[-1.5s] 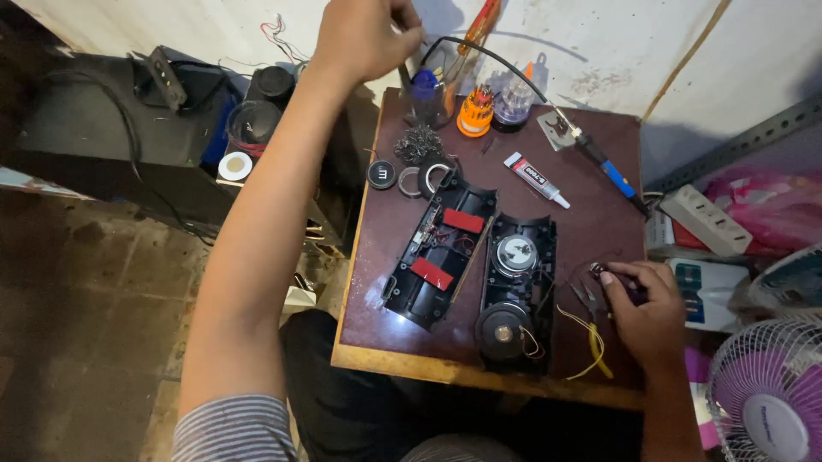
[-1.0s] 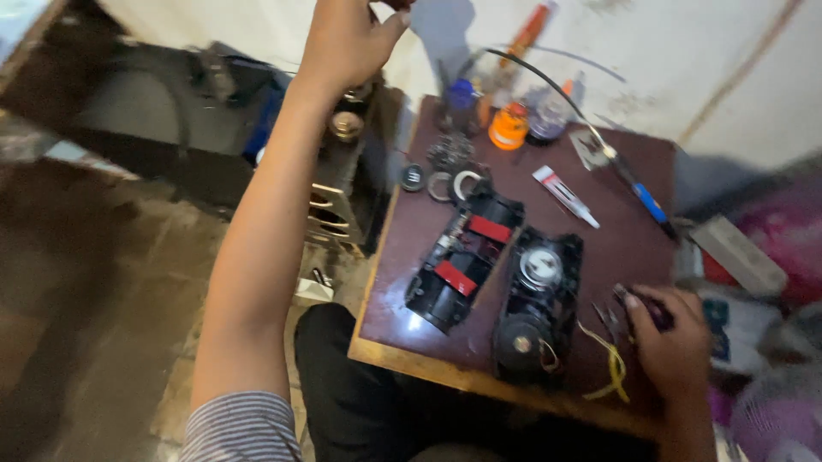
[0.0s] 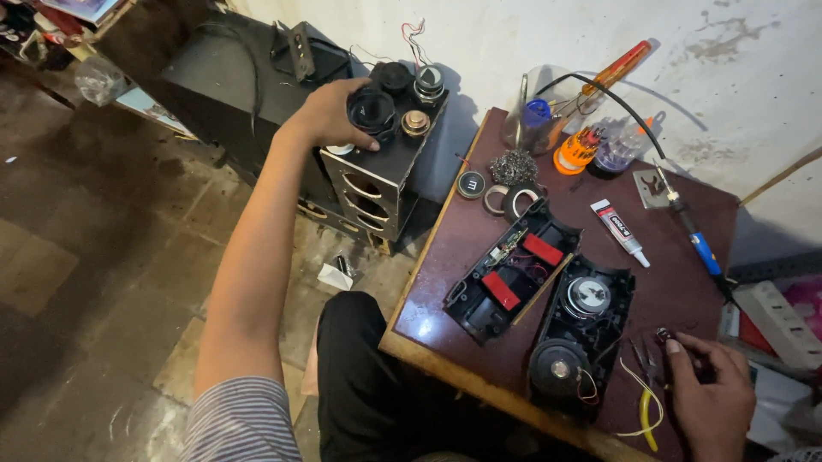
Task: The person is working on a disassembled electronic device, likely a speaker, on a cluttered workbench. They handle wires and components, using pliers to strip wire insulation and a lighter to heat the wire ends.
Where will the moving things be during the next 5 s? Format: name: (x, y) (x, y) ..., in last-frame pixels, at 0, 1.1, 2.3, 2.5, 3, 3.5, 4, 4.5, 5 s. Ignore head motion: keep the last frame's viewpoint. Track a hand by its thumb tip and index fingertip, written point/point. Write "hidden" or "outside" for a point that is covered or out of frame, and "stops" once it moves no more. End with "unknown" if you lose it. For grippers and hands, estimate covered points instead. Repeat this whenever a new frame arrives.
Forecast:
small copper-colored speaker driver: (415, 122) (414, 121) (389, 155) (391, 152) stops
left hand: (376, 149)/(365, 78) (419, 141)/(416, 106) (395, 173)/(393, 145) (399, 174)/(391, 142) (347, 131)/(342, 117) (347, 113)/(342, 102) (390, 95)/(378, 107) (406, 118)/(394, 115) (394, 97)/(405, 102)

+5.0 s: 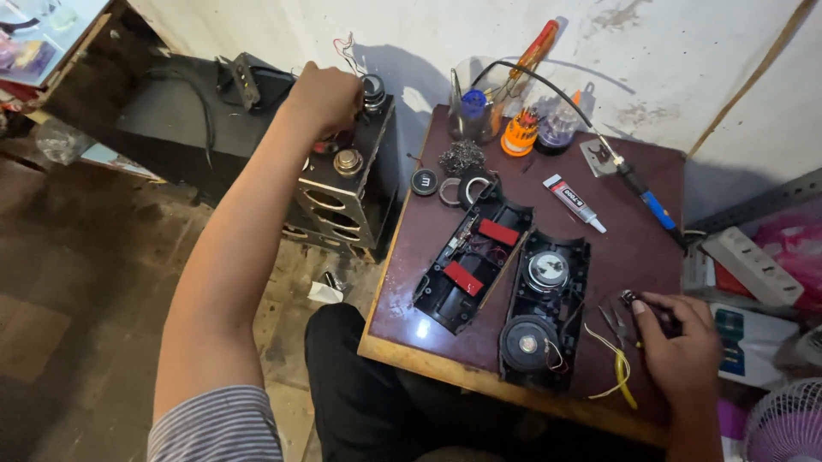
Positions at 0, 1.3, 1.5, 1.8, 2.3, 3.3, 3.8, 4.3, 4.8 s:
thin black wire: hidden hidden hidden (315, 76) (312, 75) (589, 275) (593, 277) (649, 242) (650, 241)
left hand: (339, 109)/(352, 112) (318, 81)/(324, 82) (314, 79)/(319, 80) (300, 79)/(305, 82) (304, 84)/(308, 86) (562, 276)/(554, 272) (578, 286)/(580, 278) (506, 134)/(505, 130) (515, 85)/(519, 103)
right hand: (642, 307)/(646, 296) (641, 304)/(645, 294) (641, 305)/(645, 293) (641, 303)/(646, 292) (643, 303)/(644, 292) (619, 275)/(615, 267) (603, 278)/(598, 272) (662, 243)/(651, 238) (662, 243)/(652, 237)

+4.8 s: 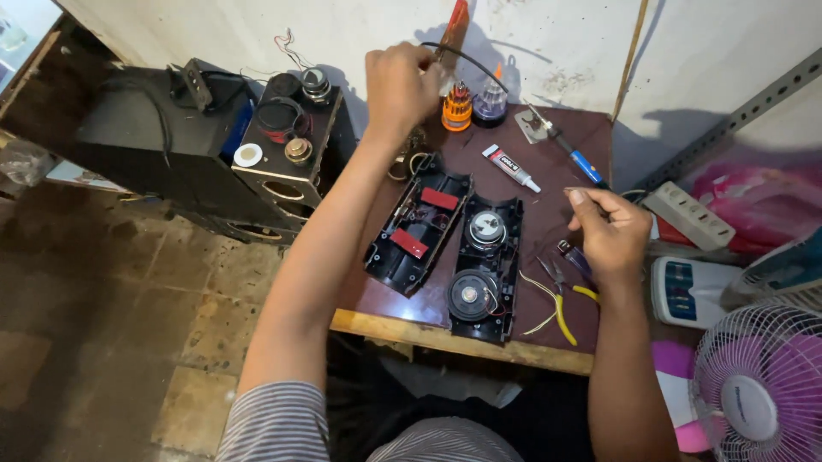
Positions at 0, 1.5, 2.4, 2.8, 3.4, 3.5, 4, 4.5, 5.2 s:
steel wool ball: (414, 139) (414, 139) (414, 139) (414, 139) (414, 139) (414, 139) (389, 126) (410, 66) (411, 82)
thin black wire: (566, 191) (567, 194) (560, 196) (560, 195) (559, 196) (559, 196) (560, 195) (560, 194) (508, 185)
left hand: (434, 64)/(441, 80) (422, 89)/(405, 83) (421, 89)/(396, 95) (355, 91)/(357, 50) (393, 84)/(387, 82) (358, 85)/(368, 66) (396, 142)/(384, 120) (407, 68)/(398, 26) (498, 192)/(509, 192)
right hand: (576, 191)/(569, 188) (577, 195)/(571, 190) (570, 196)/(565, 192) (569, 195)/(564, 192) (569, 196)/(563, 193) (569, 196)/(564, 193) (569, 196)/(563, 195) (569, 195)/(564, 195) (518, 187)/(516, 182)

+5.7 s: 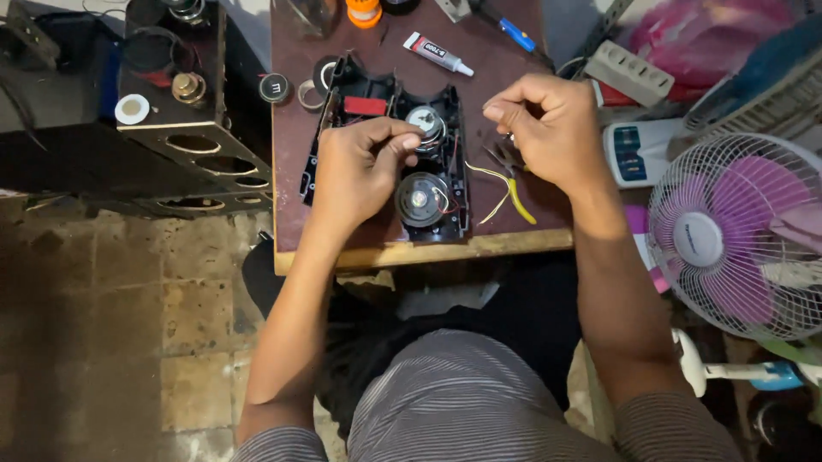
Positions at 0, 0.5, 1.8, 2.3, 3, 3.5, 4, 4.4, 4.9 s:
thin black wire: (473, 126) (499, 109) (451, 140) (519, 79) (506, 78) (502, 70) (502, 69) (508, 61) (521, 50)
left hand: (408, 137)/(420, 141) (443, 150)/(453, 158) (415, 140)/(424, 146) (332, 65)/(343, 77) (348, 76)/(355, 90) (371, 102)/(374, 115) (382, 108)/(385, 117) stops
right hand: (491, 104)/(490, 111) (527, 59)/(531, 78) (475, 127)/(469, 123) (537, 57)/(531, 60) (517, 69)/(514, 65) (495, 79)/(497, 74) (483, 87)/(485, 82) (490, 77)/(492, 73) (512, 59)/(512, 44)

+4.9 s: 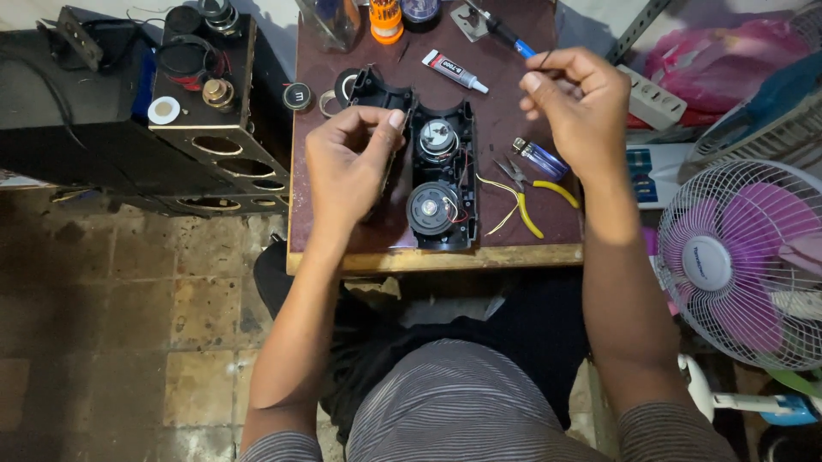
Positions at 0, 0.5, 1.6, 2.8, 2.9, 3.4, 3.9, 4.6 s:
thin black wire: (536, 71) (485, 111) (427, 44) (503, 126) (502, 125) (513, 111) (462, 132) (454, 139)
left hand: (396, 115)/(399, 126) (479, 114)/(474, 123) (790, 403)/(709, 355) (477, 145)/(480, 137) (468, 142)/(470, 128) (419, 122)/(425, 117) (450, 124)/(449, 112) (452, 147)/(456, 145)
right hand: (527, 79)/(527, 65) (493, 122)/(484, 96) (433, 44)/(428, 41) (521, 78)/(514, 64) (522, 84)/(519, 73) (499, 125)/(501, 116) (480, 139)/(479, 133) (457, 136)/(457, 131)

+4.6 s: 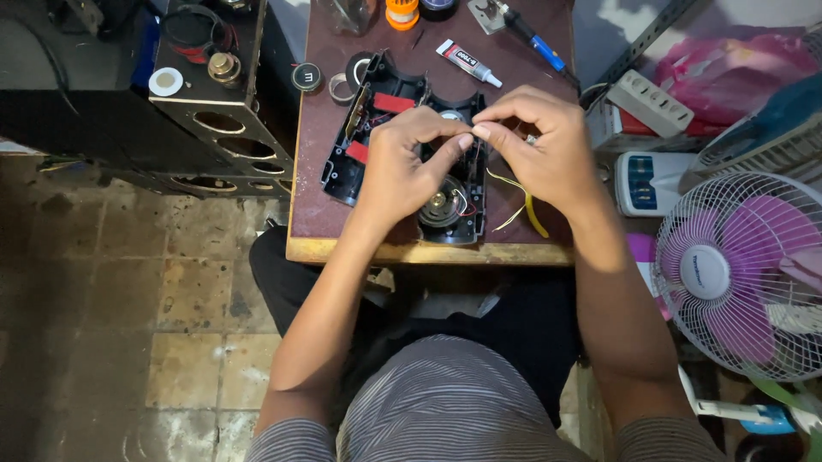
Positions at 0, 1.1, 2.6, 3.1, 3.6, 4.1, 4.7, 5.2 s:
thin black wire: (471, 130) (470, 150) (481, 134) (483, 129) (481, 130) (484, 133) (483, 138) (474, 129)
left hand: (470, 137)/(474, 136) (468, 154)/(463, 160) (479, 138)/(478, 144) (474, 133)/(473, 139) (476, 135)/(477, 136) (475, 140)/(482, 131) (477, 147)/(477, 140) (464, 143)/(470, 133)
right hand: (474, 127)/(475, 121) (477, 143)/(471, 145) (492, 127)/(487, 134) (495, 122)/(487, 124) (496, 121)/(490, 113) (494, 133)/(495, 138) (492, 138)/(494, 144) (505, 126)/(495, 119)

